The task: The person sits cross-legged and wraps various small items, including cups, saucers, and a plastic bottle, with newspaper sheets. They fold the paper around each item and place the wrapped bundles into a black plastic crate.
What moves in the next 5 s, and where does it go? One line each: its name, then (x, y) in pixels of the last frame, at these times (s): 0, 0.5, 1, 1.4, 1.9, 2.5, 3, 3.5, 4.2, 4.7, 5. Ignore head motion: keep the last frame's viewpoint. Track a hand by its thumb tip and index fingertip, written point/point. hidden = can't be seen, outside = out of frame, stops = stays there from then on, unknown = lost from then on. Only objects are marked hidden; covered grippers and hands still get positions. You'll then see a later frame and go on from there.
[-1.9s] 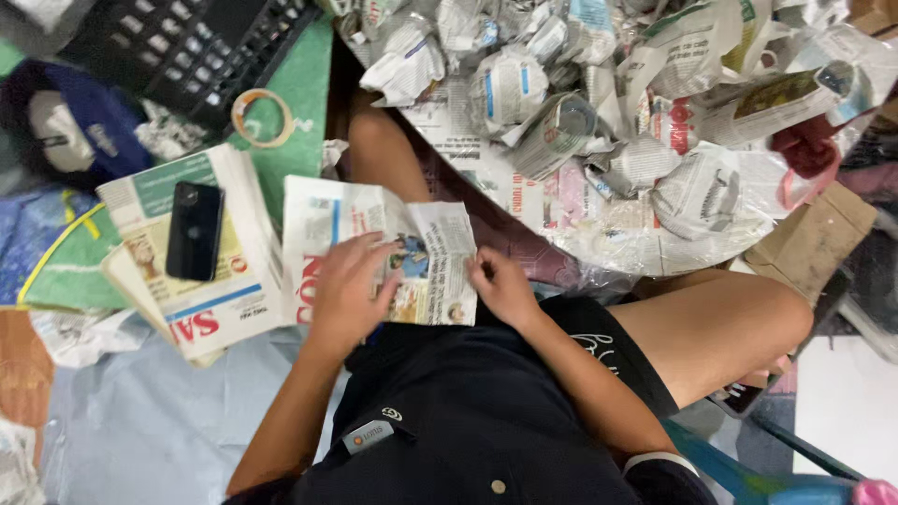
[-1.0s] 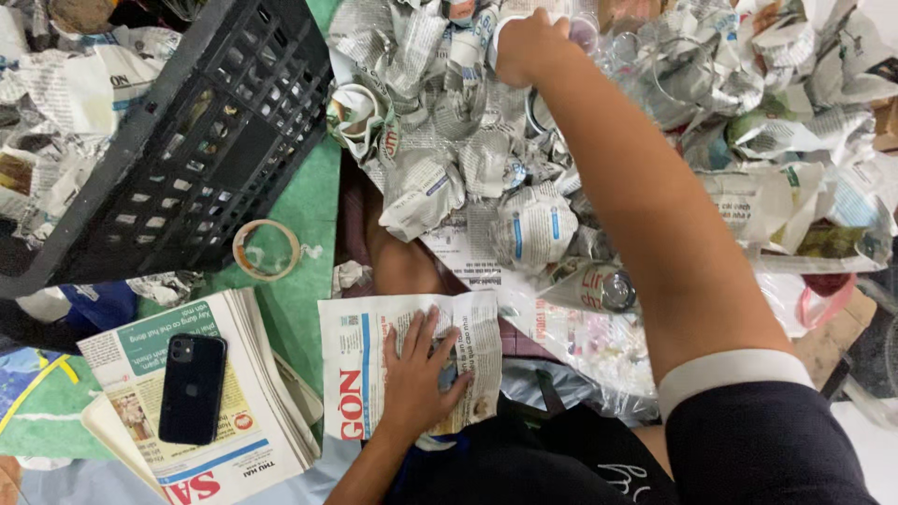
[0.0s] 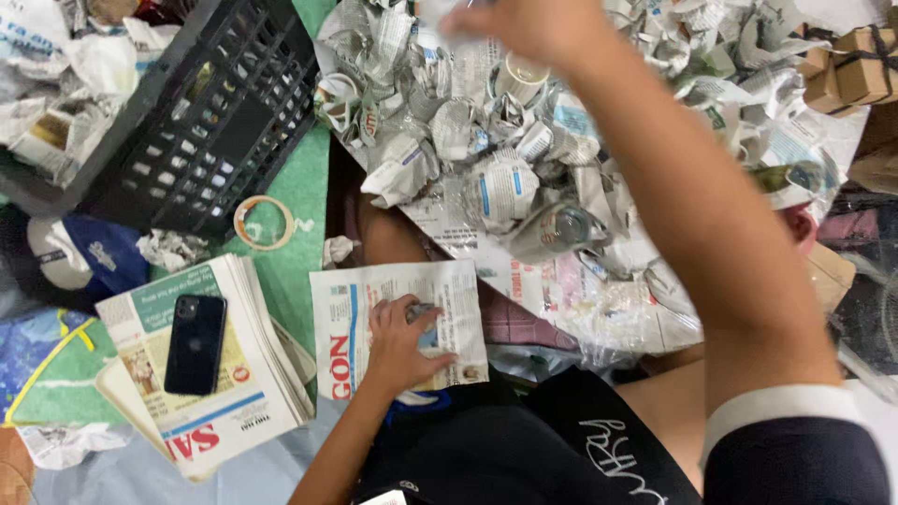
newspaper sheet with red masthead: (397, 328) (380, 322) (391, 312) (405, 308) (432, 311) (397, 329) (389, 345) (395, 346) (395, 343) (403, 315) (404, 335)
small white cup: (443, 153) (406, 306) (396, 311) (404, 311) hidden hidden hidden hidden hidden hidden hidden
left hand: (452, 359)/(436, 314) (458, 397)/(445, 351) (331, 327)/(308, 310) (343, 316)/(337, 301) (413, 362)/(410, 327) (396, 359)/(402, 339) (394, 329)/(400, 300) (385, 318)/(386, 303) (364, 378)/(364, 377) (409, 350)/(406, 334) (410, 393)/(410, 341)

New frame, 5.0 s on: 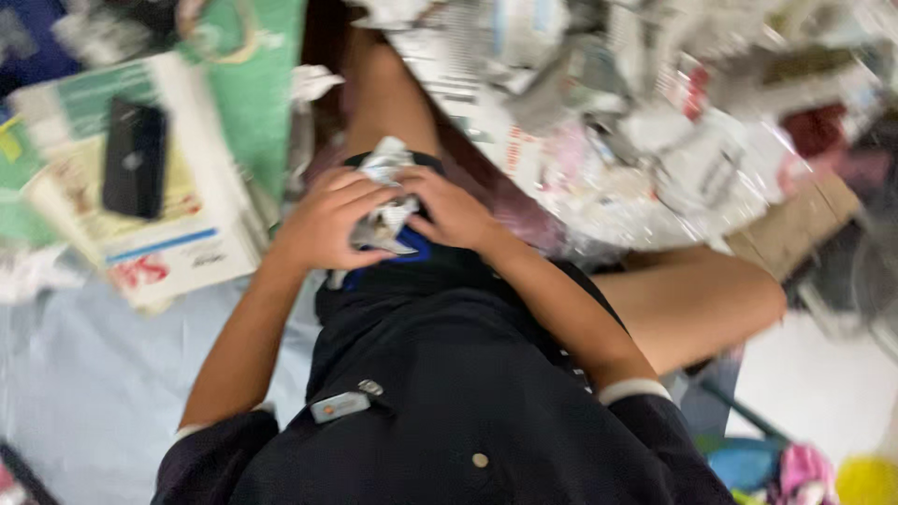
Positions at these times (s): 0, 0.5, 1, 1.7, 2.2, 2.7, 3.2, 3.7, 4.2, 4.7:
newspaper sheet with red masthead: (386, 196) (464, 214) (640, 206) (717, 96) (705, 112) stops
newspaper sheet with blue lettering: hidden hidden hidden hidden hidden hidden hidden (509, 224) (511, 210) (543, 244)
left hand: (383, 252)/(391, 196) (450, 246)/(457, 227) (596, 239)/(620, 189) (380, 93)/(391, 78) outside outside unknown
right hand: (408, 222)/(397, 188) (470, 253)/(470, 229) (636, 243)/(645, 203) (696, 128)/(719, 104) (540, 172)/(537, 154) (407, 199)/(402, 168) (440, 214)/(443, 174) (490, 261)/(505, 255) (569, 220)/(563, 207) (539, 278)/(557, 211)

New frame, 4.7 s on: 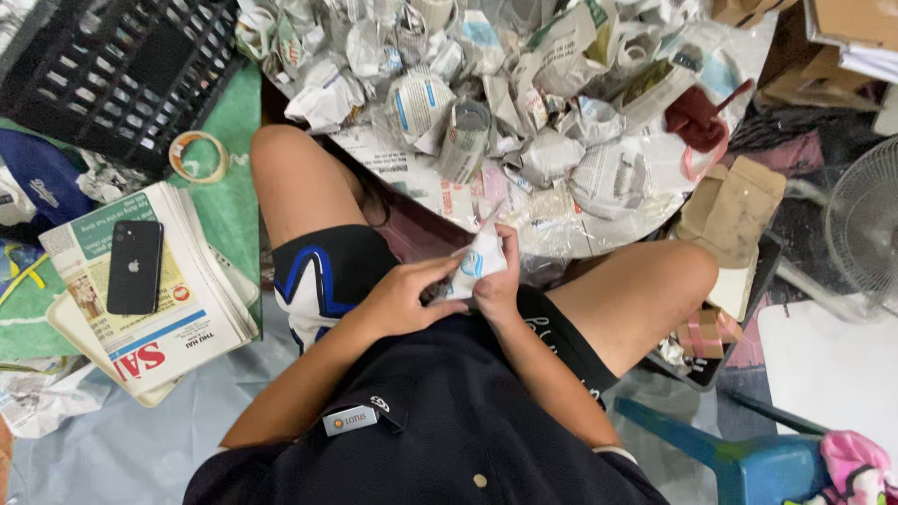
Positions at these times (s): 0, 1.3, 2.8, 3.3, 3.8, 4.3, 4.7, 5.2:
newspaper sheet with blue lettering: (477, 261) (339, 231) (322, 272) (341, 261) (337, 273) (338, 266) (324, 263) (330, 244)
clear plastic bottle: hidden hidden hidden (374, 146) (350, 208) (348, 213) (344, 216) (364, 221)
left hand: (461, 311)/(458, 259) (249, 173)/(248, 175) (367, 298)/(339, 228) (392, 270)/(365, 221) (293, 258)/(283, 253) (265, 229)/(266, 210) (271, 249)/(247, 207) (286, 253)/(254, 229)
right hand: (481, 291)/(488, 233) (451, 249)/(448, 251) unknown

